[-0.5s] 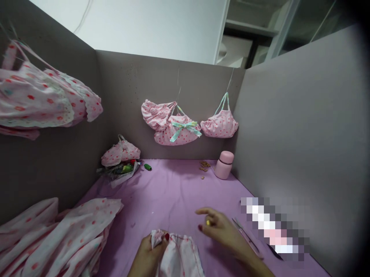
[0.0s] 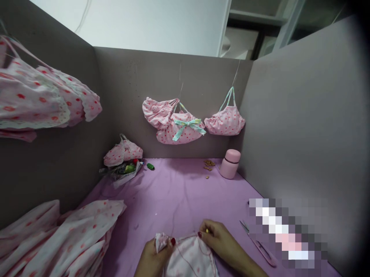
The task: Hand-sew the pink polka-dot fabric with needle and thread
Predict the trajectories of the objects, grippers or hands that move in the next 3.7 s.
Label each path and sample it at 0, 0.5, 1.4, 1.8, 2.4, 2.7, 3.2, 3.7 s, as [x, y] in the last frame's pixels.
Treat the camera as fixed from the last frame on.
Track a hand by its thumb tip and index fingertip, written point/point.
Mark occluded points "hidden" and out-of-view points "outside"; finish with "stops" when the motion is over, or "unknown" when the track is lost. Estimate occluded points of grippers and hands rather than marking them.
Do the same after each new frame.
pink polka-dot fabric piece: [186, 256] [178, 257] stops
sewing needle with red thread: [201, 233] [182, 241] [182, 243] [181, 243] [181, 243] [181, 243] stops
left hand: [174, 237]/[169, 251] [178, 237]/[175, 246] [178, 237]/[175, 247] [180, 237]/[178, 247] [179, 238]/[176, 248] [181, 239]/[177, 249] [178, 242]/[173, 254] [180, 242]/[172, 254]
right hand: [201, 233]/[203, 237] [186, 240]/[181, 249] [186, 242]/[179, 251] [185, 245]/[177, 252] [185, 246]/[175, 251] [186, 247]/[177, 244] [185, 248]/[180, 255] [182, 249]/[182, 257]

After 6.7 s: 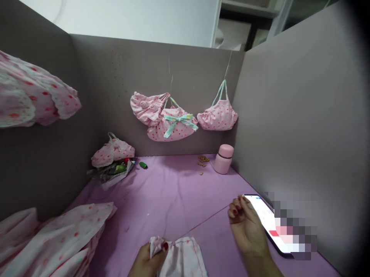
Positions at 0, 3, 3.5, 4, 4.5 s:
pink polka-dot fabric piece: [179, 257] hidden [170, 255] [169, 259] [169, 260]
sewing needle with red thread: [236, 202] hidden [178, 248] stops

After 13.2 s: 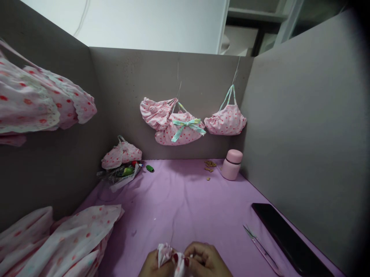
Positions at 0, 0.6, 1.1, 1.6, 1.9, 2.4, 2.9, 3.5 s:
pink polka-dot fabric piece: [173, 260] [175, 264] [178, 265] [184, 265] [186, 264] [185, 265] [178, 266] [176, 266]
sewing needle with red thread: hidden [184, 255] [185, 252] [210, 233] [242, 217] [270, 216] [188, 252] [184, 254]
right hand: [180, 258]/[184, 266] [179, 257]/[185, 267] [184, 255]/[178, 255] [211, 228]/[208, 237] [244, 207]/[247, 212] [268, 209]/[275, 216] [180, 257]/[189, 265] [188, 257]/[180, 269]

